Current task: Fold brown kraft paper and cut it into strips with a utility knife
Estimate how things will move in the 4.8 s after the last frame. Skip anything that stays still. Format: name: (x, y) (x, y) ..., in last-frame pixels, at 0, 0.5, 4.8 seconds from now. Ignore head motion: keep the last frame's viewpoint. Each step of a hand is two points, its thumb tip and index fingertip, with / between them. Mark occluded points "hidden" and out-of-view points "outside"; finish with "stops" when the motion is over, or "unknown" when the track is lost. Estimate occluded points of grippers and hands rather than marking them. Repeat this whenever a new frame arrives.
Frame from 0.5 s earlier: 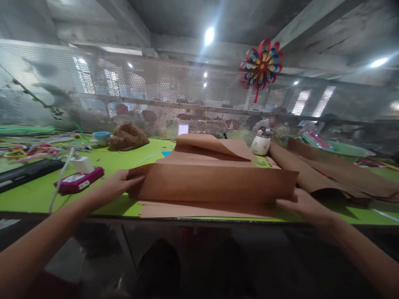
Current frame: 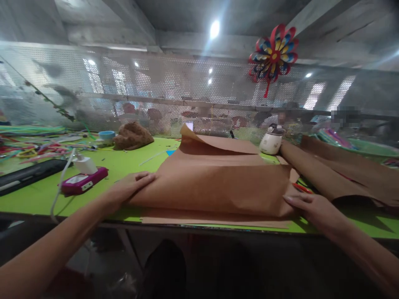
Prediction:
brown kraft paper sheet: (212, 184) (224, 188) (226, 186)
left hand: (158, 177)/(160, 183) (159, 177)/(155, 181) (160, 192)/(160, 196)
right hand: (283, 198)/(281, 205) (286, 185)/(280, 194) unknown

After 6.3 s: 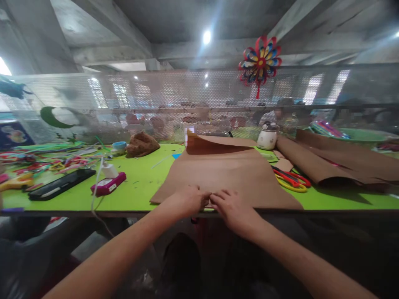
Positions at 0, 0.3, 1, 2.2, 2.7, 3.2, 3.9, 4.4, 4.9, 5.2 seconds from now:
left hand: (207, 202)/(208, 200) (206, 202)/(210, 195) (222, 233)/(218, 204) (164, 217)/(165, 201) (179, 203)/(175, 198) unknown
right hand: (214, 207)/(210, 202) (205, 224)/(207, 199) (224, 227)/(217, 204) (291, 227)/(285, 210) (270, 189)/(272, 187) (239, 205)/(232, 195) (223, 213)/(222, 199) (261, 216)/(259, 198) (287, 215)/(285, 198) (285, 217)/(284, 199)

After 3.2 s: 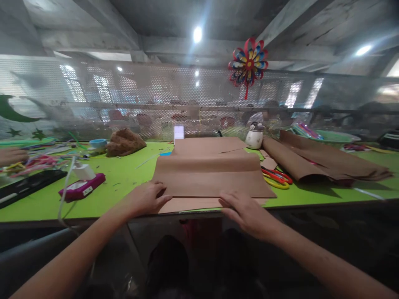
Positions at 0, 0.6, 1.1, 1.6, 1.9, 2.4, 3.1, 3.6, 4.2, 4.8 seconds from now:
brown kraft paper sheet: (209, 176) (207, 175) (206, 176) (207, 176) (209, 176) (204, 176) (200, 178) (204, 178) stops
red and black utility knife: (274, 175) (274, 175) (274, 175) (274, 175) (274, 175) (270, 170) (277, 163) (296, 186) (311, 201) (317, 203)
right hand: (228, 206)/(222, 196) (212, 215)/(211, 200) (250, 215)/(247, 198) (273, 214)/(271, 197) (271, 215)/(270, 197) (270, 169)/(270, 174) (284, 173)/(279, 168) (300, 195)/(288, 189) (311, 210)/(296, 201) (316, 213)/(298, 203)

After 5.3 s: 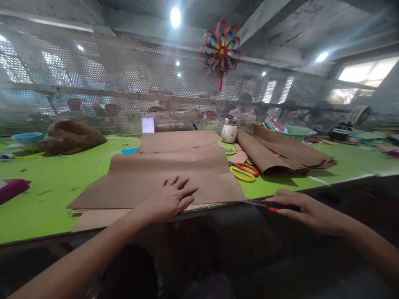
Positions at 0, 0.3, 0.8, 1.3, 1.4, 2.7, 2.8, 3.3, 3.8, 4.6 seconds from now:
red and black utility knife: (274, 206) (263, 201) (265, 204) (260, 199) (259, 199) (249, 203) (243, 202) (238, 204) (227, 203) (225, 206)
left hand: (192, 199)/(198, 189) (192, 199)/(198, 189) (192, 199)/(197, 190) (222, 188)/(225, 191) (222, 189)/(225, 190) (221, 188)/(226, 189) (221, 188)/(226, 189) (221, 188)/(225, 188) (220, 188)/(225, 188) (189, 193)/(193, 196)
right hand: (277, 212)/(264, 201) (265, 207)/(253, 198) (269, 212)/(256, 201) (260, 206)/(248, 197) (259, 205)/(246, 196) (249, 209)/(240, 200) (243, 208)/(234, 199) (238, 210)/(228, 202) (228, 210)/(218, 202) (225, 213)/(218, 204)

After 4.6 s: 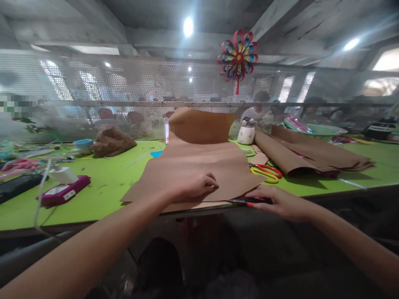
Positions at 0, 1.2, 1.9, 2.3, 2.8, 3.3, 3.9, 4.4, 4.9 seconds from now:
brown kraft paper sheet: (195, 170) (194, 171) (194, 170) (195, 170) (198, 171) (201, 178) (205, 180) (203, 182) (202, 182)
red and black utility knife: (252, 200) (233, 200) (221, 200) (225, 202) (231, 204) (232, 212) (223, 219) (224, 222) (201, 221)
left hand: (216, 188)/(219, 191) (215, 190)/(220, 191) (216, 191)/(220, 192) (215, 190)/(220, 192) (210, 193)/(216, 194) (184, 202)/(190, 198) (189, 206)/(198, 206) stops
right hand: (252, 206)/(243, 199) (231, 205)/(222, 201) (219, 206)/(210, 203) (223, 208)/(215, 203) (230, 211)/(221, 205) (233, 220)/(224, 211) (224, 226)/(215, 216) (224, 229)/(215, 219) (201, 229)/(193, 220)

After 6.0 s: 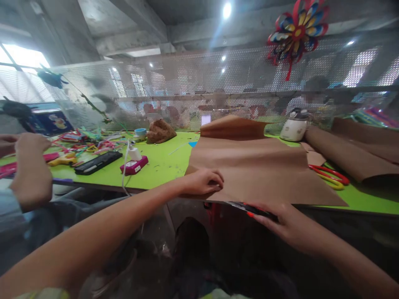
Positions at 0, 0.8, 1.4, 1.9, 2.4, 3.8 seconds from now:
brown kraft paper sheet: (252, 170) (253, 172) (253, 172) (253, 172) (254, 172) (236, 168)
red and black utility knife: (253, 210) (239, 208) (226, 209) (212, 209) (204, 210) (248, 155)
left hand: (223, 190)/(226, 190) (210, 190)/(218, 187) (210, 189)/(218, 187) (210, 190)/(217, 187) (210, 190)/(217, 186) (210, 187)/(214, 174)
right hand: (253, 217)/(242, 208) (239, 214)/(230, 206) (227, 216)/(217, 206) (214, 217)/(204, 207) (205, 216)/(196, 207) (267, 190)/(265, 177)

